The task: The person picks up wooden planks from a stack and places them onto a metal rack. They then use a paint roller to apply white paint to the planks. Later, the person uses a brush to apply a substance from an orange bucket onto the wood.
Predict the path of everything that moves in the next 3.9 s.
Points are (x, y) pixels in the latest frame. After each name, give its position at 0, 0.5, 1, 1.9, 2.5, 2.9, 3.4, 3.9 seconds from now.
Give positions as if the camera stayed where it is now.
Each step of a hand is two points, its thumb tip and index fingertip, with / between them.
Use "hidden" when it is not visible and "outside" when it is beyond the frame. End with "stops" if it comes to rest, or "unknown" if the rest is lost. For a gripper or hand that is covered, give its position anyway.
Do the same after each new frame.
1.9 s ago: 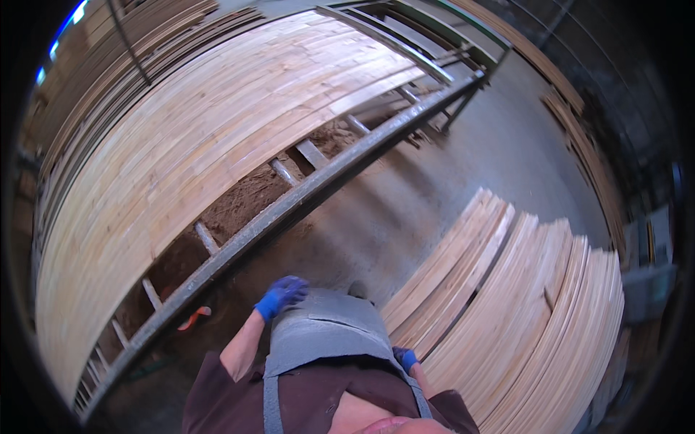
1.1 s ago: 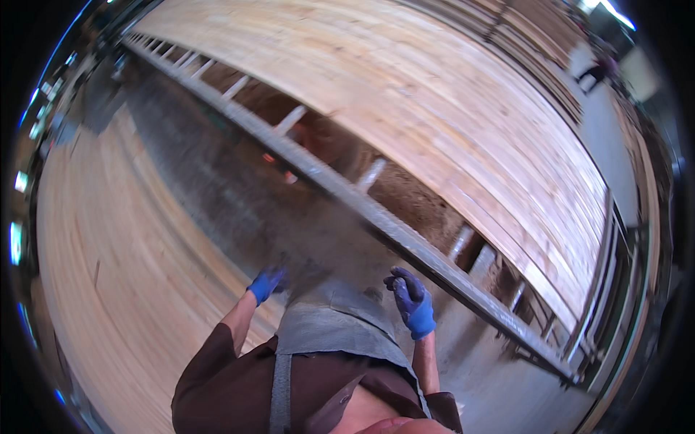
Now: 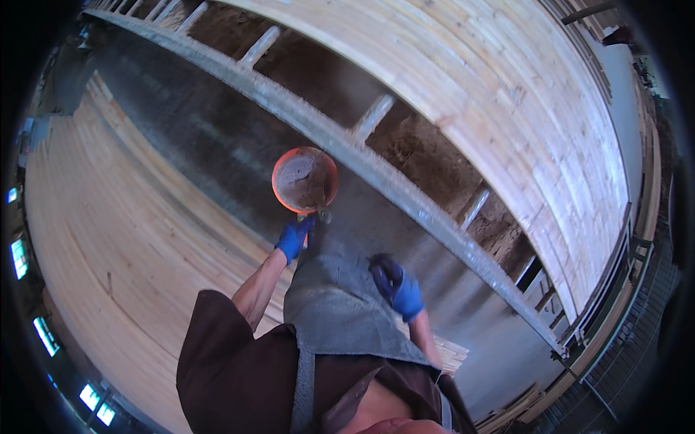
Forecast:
orange handled scoop of white putty: (305, 181) (393, 239) (521, 234) (563, 244) (558, 235) (557, 233) (548, 226) (550, 229)
metal putty knife: (319, 204) (426, 292) (569, 316) (583, 316) (581, 312) (581, 310) (584, 309) (589, 311)
left hand: (313, 217)/(313, 221) (382, 299)/(379, 296) (489, 286)/(486, 281) (556, 287)/(546, 288) (558, 281)/(546, 285) (556, 281)/(544, 284) (548, 274)/(535, 275) (548, 276)/(536, 279)
right hand: (377, 274)/(379, 260) (416, 326)/(433, 300) (557, 348)/(557, 325) (574, 326)/(573, 323) (575, 321)/(574, 320) (575, 320)/(575, 320) (579, 320)/(578, 316) (588, 320)/(585, 320)

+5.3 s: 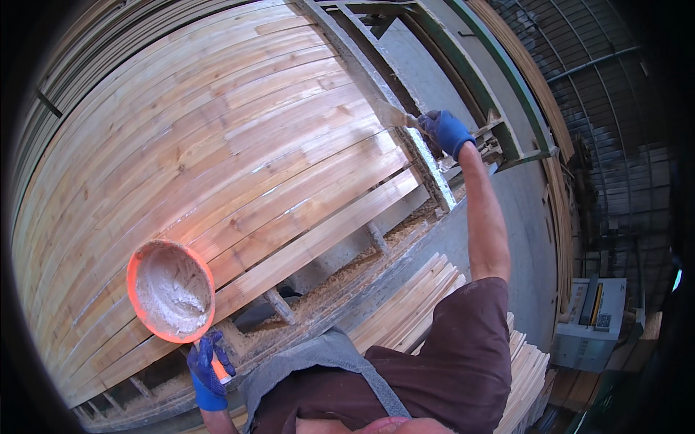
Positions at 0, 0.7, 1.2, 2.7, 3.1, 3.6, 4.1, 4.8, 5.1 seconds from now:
orange handled scoop of white putty: (172, 292) (169, 295) (166, 300) (167, 299) (165, 300) (161, 308) (162, 306) (157, 314) (161, 307)
metal putty knife: (402, 118) (397, 123) (406, 104) (299, 250) (384, 184) (383, 162) (394, 157) (394, 153) (396, 159)
right hand: (422, 119)/(426, 128) (408, 118)/(417, 117) (434, 110)/(428, 112) (327, 284)/(329, 265) (387, 208)/(394, 200) (395, 180)/(399, 170) (403, 177)/(408, 168) (401, 170)/(405, 165) (406, 185)/(411, 173)

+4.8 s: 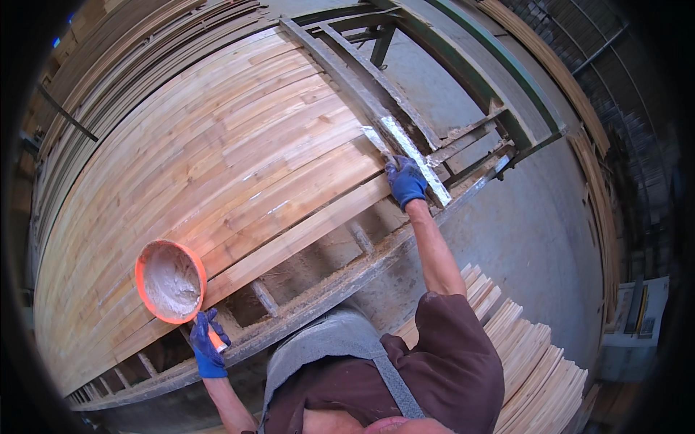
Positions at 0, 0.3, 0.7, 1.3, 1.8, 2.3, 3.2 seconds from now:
orange handled scoop of white putty: (170, 282) (173, 276) (175, 279) (157, 339) (190, 337) (204, 313) (207, 323)
metal putty knife: (382, 148) (375, 150) (306, 193) (344, 180) (378, 123) (388, 123) (374, 120)
left hand: (199, 314)/(214, 313) (203, 309)/(216, 309) (216, 310)/(223, 307) (192, 371)/(205, 362) (228, 365)/(241, 355) (244, 344)/(257, 336) (244, 353)/(258, 345)
right hand: (391, 163)/(397, 158) (388, 173)/(393, 162) (334, 213)/(328, 200) (356, 188)/(364, 185) (396, 122)/(398, 119) (404, 120)/(408, 117) (390, 118)/(393, 113)

